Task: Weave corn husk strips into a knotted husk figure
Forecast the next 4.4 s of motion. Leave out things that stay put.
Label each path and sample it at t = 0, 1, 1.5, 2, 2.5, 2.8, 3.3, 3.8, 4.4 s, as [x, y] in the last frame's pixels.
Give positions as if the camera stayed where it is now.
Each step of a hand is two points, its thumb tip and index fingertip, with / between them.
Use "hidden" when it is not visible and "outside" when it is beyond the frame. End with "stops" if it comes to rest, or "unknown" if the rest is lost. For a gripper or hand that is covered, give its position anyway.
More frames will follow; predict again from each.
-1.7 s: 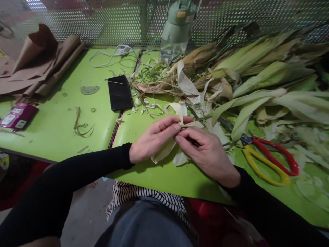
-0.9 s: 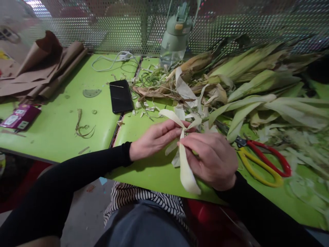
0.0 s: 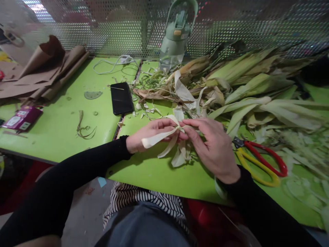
knotted pale corn husk strips: [179, 128] [185, 134] [184, 135] [183, 142] [177, 123] [171, 126] [175, 133] [171, 131] [175, 132]
left hand: [181, 128]/[180, 129] [188, 132]/[184, 141] [182, 136]/[184, 142] [181, 136]/[184, 137] [174, 124]/[180, 123] [176, 128]/[178, 124] [182, 141]/[183, 134] [174, 131]/[173, 131] [176, 131]/[174, 136]
right hand: [187, 129]/[184, 122] [188, 130]/[185, 131] [186, 128]/[185, 132] [181, 131]/[180, 130] [172, 143]/[168, 137] [174, 146]/[169, 147] [183, 126]/[183, 125] [180, 138]/[172, 133] [183, 133]/[182, 130]

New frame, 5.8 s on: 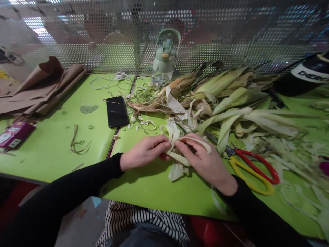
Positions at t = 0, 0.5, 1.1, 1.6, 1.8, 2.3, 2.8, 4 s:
knotted pale corn husk strips: [172, 145] [171, 149] [174, 147] [174, 149] [174, 150] [170, 158] [171, 153] [172, 156]
left hand: [173, 145]/[169, 153] [172, 147]/[168, 155] [178, 144]/[178, 159] [180, 150]/[181, 165] [178, 146]/[176, 160] [180, 151]/[171, 158] [179, 156]/[180, 159] [176, 163]/[176, 158]
right hand: [175, 144]/[175, 147] [179, 148]/[170, 146] [173, 147]/[175, 147] [173, 144]/[170, 149] [183, 142]/[177, 143] [173, 152]/[176, 164] [174, 149]/[176, 153] [174, 153]/[177, 156]

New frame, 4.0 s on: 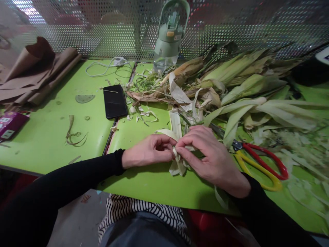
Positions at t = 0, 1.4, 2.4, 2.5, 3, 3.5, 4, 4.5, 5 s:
knotted pale corn husk strips: [175, 150] [167, 134] [175, 136] [179, 144] [176, 151] [182, 155] [174, 131] [175, 133] [173, 131]
left hand: [179, 157]/[179, 152] [178, 134]/[183, 128] [182, 141]/[177, 139] [186, 149]/[181, 146] [181, 156]/[178, 157] [187, 159]/[174, 167] [176, 125]/[185, 127] [181, 133]/[187, 126] [179, 132]/[183, 128]
right hand: [178, 146]/[181, 150] [165, 154]/[164, 158] [189, 134]/[184, 142] [185, 137]/[180, 141] [189, 132]/[187, 120] [178, 143]/[177, 144] [173, 150]/[173, 147] [172, 152]/[180, 165] [182, 137]/[179, 137]

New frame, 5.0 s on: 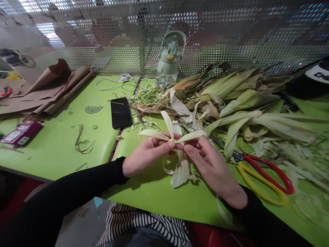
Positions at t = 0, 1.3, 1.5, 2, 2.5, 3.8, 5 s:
knotted pale corn husk strips: [173, 141] [174, 140] [175, 142] [172, 142] [172, 163] [182, 155] [186, 167]
left hand: [179, 143]/[183, 139] [179, 143]/[184, 141] [180, 146]/[180, 138] [178, 144]/[182, 145] [186, 172]/[176, 176] [185, 151]/[186, 169] [182, 170]/[185, 166]

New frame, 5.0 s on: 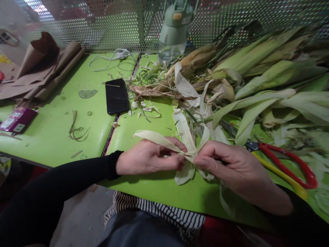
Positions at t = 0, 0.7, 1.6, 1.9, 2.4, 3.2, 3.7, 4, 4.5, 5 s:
knotted pale corn husk strips: [188, 156] [186, 138] [196, 141] [185, 145] [182, 149] [184, 150] [182, 144] [182, 135] [182, 144] [174, 129]
left hand: [184, 160]/[187, 156] [183, 140]/[187, 136] [186, 147]/[191, 140] [190, 150]/[192, 145] [186, 155]/[183, 149] [188, 153]/[188, 155] [184, 147]/[186, 149] [182, 139]/[186, 135] [189, 149]/[187, 149] [177, 134]/[176, 129]
right hand: [190, 156]/[200, 169] [193, 152]/[194, 147] [196, 145]/[193, 144] [188, 150]/[185, 152] [186, 154]/[186, 160] [186, 147]/[186, 145] [192, 142]/[191, 141] [186, 158]/[174, 155] [191, 146]/[195, 143] [181, 156]/[181, 158]

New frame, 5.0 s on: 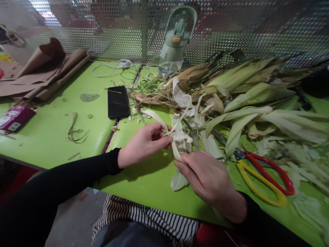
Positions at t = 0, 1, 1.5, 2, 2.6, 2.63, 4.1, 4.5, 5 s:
knotted pale corn husk strips: [171, 135] [179, 146] [173, 158] [182, 153] [180, 160] [181, 159] [179, 162] [182, 160] [182, 159]
left hand: [174, 140]/[173, 136] [187, 146]/[180, 148] [178, 163]/[176, 163] [182, 150]/[179, 163] [180, 160]/[178, 168] [180, 161]/[178, 168] [181, 164]/[181, 161] [183, 162]/[181, 163] [186, 161]/[182, 157]
right hand: [177, 161]/[177, 162] [183, 154]/[182, 153] [183, 163]/[175, 159] [184, 158]/[185, 149] [183, 165]/[182, 166] [183, 165]/[182, 165] [183, 161]/[181, 165] [187, 157]/[185, 162] [187, 158]/[182, 162]

